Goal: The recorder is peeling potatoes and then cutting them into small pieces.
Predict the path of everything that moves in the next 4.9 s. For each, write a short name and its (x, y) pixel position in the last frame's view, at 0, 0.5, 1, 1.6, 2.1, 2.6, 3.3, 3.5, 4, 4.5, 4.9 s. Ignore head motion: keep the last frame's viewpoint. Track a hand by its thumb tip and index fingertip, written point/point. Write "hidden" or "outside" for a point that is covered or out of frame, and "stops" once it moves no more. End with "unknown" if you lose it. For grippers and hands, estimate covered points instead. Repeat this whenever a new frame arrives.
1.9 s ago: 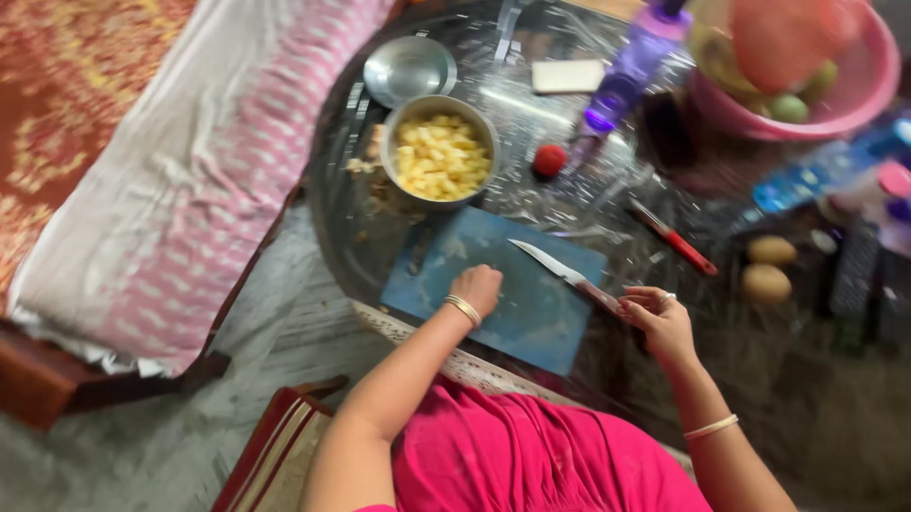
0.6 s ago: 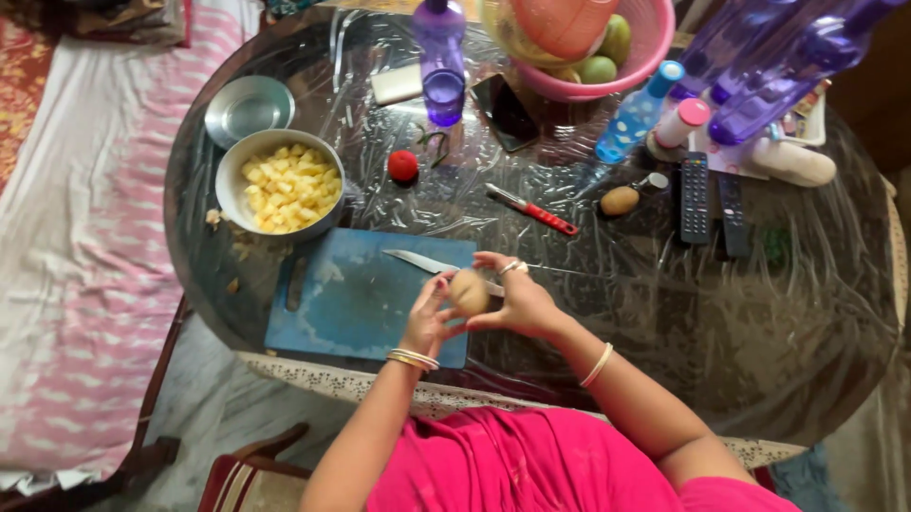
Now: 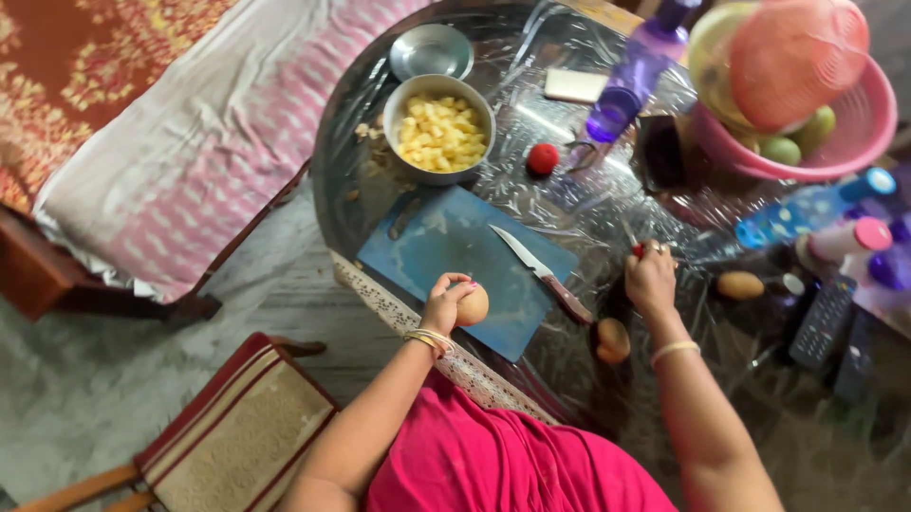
steel pot of diced potatoes: (438, 129) (453, 137) (454, 136) (412, 112) stops
red-handled peeler: (636, 247) (480, 193) (483, 191) (385, 145) (373, 149) (380, 160) (356, 160) (367, 158) (364, 143) (357, 164) (373, 143)
round potato: (470, 303) (396, 248) (356, 173) (378, 162) (379, 160) (369, 155) (370, 158) (366, 149) (364, 158) (376, 162) (360, 145)
left hand: (470, 281)/(467, 278) (408, 244)/(402, 236) (356, 161)/(364, 160) (372, 141)/(386, 139) (366, 137)/(377, 138) (356, 136)/(367, 135) (358, 142)/(367, 142) (352, 133)/(362, 134) (356, 138)/(367, 140) (362, 148)/(369, 146) (350, 126)/(363, 124)
right hand: (632, 256)/(637, 245) (477, 213)/(484, 181) (473, 198)/(489, 196) (359, 170)/(391, 156) (358, 157)/(383, 163) (352, 167)/(378, 166) (347, 159)/(368, 172) (347, 162)/(366, 161) (342, 156)/(375, 159) (348, 164)/(367, 174) (342, 155)/(378, 145)

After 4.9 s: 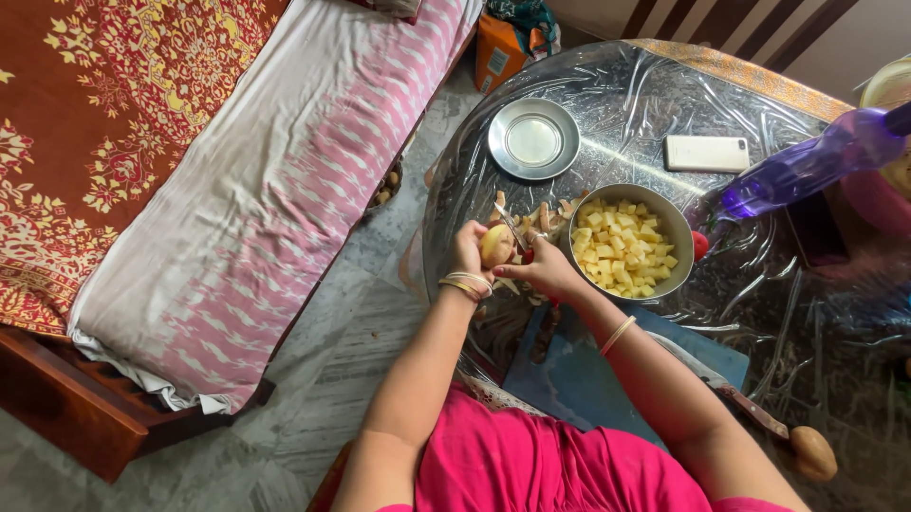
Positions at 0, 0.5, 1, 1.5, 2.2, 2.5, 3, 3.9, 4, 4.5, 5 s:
red-handled peeler: (522, 247) (518, 248) (523, 255) (508, 268) (525, 258) (520, 267) (534, 273) (519, 266) (521, 277) (521, 256) (531, 256)
round potato: (495, 246) (497, 252) (496, 253) (497, 251) (502, 258) (504, 257) (498, 255) (506, 262) stops
left hand: (483, 227)/(497, 222) (488, 228)/(498, 230) (487, 233)/(500, 236) (487, 230)/(499, 233) (492, 234)/(509, 237) (490, 236)/(509, 235) (490, 233)/(503, 241) (498, 240)/(509, 240) stops
right hand: (498, 272)/(520, 245) (496, 278)/(528, 259) (498, 274)/(525, 261) (496, 277)/(522, 274) (500, 278)/(528, 271) (500, 283)/(531, 277) (530, 259)/(530, 277) (503, 289)/(537, 280) (506, 292)/(537, 287) (502, 287)/(541, 274) (512, 272)/(527, 262)

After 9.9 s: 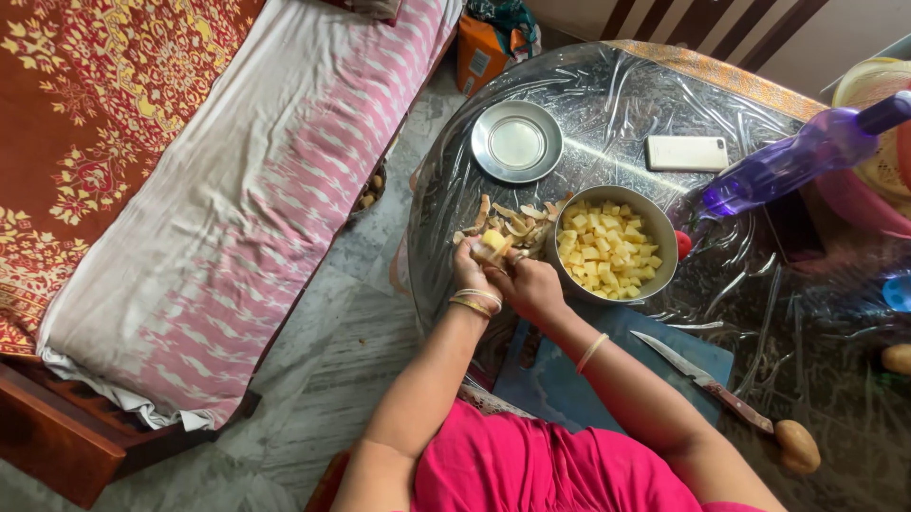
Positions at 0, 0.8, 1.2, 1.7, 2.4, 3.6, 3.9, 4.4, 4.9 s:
left hand: (474, 234)/(493, 230) (480, 240)/(490, 243) (480, 238)/(496, 243) (475, 238)/(484, 245) (466, 234)/(478, 243) (475, 242)/(486, 243) (474, 242)/(490, 244) (474, 244)/(489, 246) (478, 245)/(476, 247)

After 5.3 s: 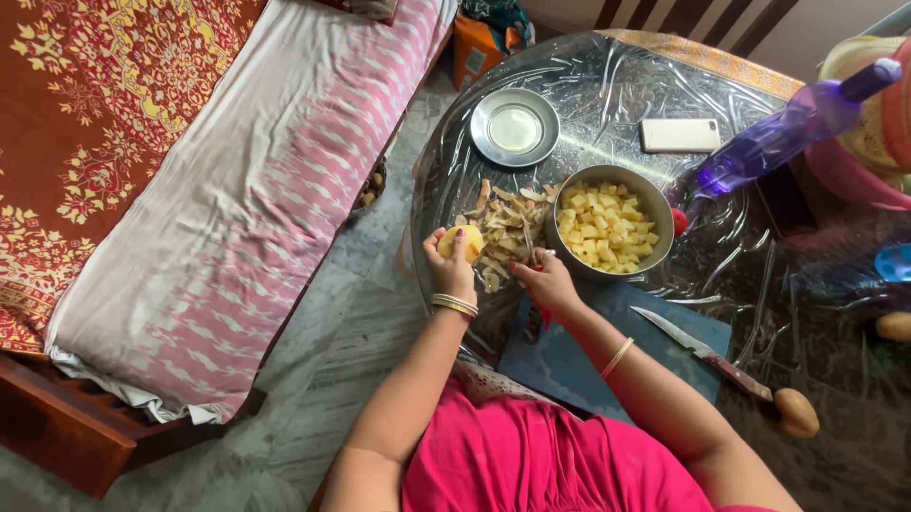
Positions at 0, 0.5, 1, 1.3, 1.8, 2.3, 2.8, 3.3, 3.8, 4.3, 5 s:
red-handled peeler: (534, 263) (550, 248) (526, 291) (548, 277) (575, 324) (626, 306) (807, 353) (902, 320) (699, 348) (543, 294) (499, 267)
round potato: (461, 243) (472, 271) (469, 275) (480, 289) (502, 309) (562, 355) (593, 363) (618, 366) (603, 380) stops
oval potato: (894, 326) (894, 326) (894, 326) (894, 326) (894, 326) (894, 326) (894, 326) (889, 324) (664, 347) (500, 285) (484, 259)
left hand: (458, 234)/(445, 231) (463, 263)/(455, 256) (465, 272)/(450, 264) (479, 288)/(465, 281) (509, 308)/(486, 301) (582, 354)/(568, 335) (619, 370)/(610, 342) (649, 373)/(648, 350) (635, 350)/(616, 323) (494, 259)/(508, 266) (472, 240)/(481, 242)
right hand: (513, 265)/(525, 273) (524, 249)/(542, 246) (500, 301)/(501, 301) (535, 291)/(541, 256) (558, 344)/(556, 342) (607, 324)/(603, 309) (795, 354)/(802, 342) (860, 328)/(907, 318) (660, 369)/(679, 335) (529, 315)/(545, 309) (493, 281)/(513, 272)

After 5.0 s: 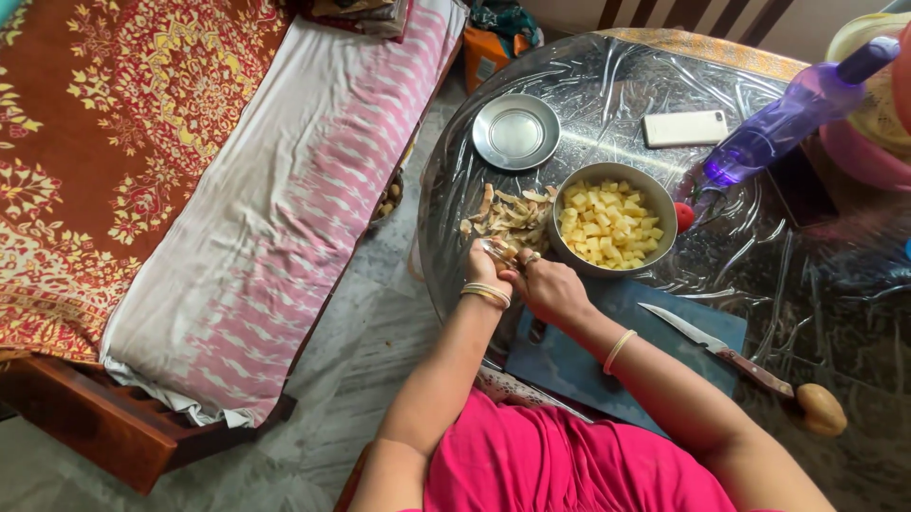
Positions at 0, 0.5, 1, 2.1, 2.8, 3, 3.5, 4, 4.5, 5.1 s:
red-handled peeler: (510, 260) (527, 238) (499, 255) (514, 228) (516, 232) (507, 236) (517, 235) (496, 250) (513, 241) (508, 236)
oval potato: (500, 256) (507, 243) (497, 239) (499, 238) (496, 240) (493, 238) (499, 237) (491, 236) (502, 230) (495, 238)
left hand: (487, 239)/(496, 240) (497, 226)/(505, 226) (481, 225)/(497, 223) (497, 219)/(507, 220) (496, 220)/(503, 221) (484, 216)/(493, 217) (489, 220)/(501, 220) (482, 219)/(492, 223) (487, 221)/(509, 218) (487, 217)/(498, 219)
right hand: (504, 273)/(524, 265) (502, 264)/(525, 249) (497, 266)/(512, 259) (496, 259)/(523, 236) (495, 258)/(521, 246) (496, 251)/(518, 246) (497, 258)/(521, 250) (493, 259)/(513, 254) (493, 265)/(514, 245) (499, 252)/(527, 254)

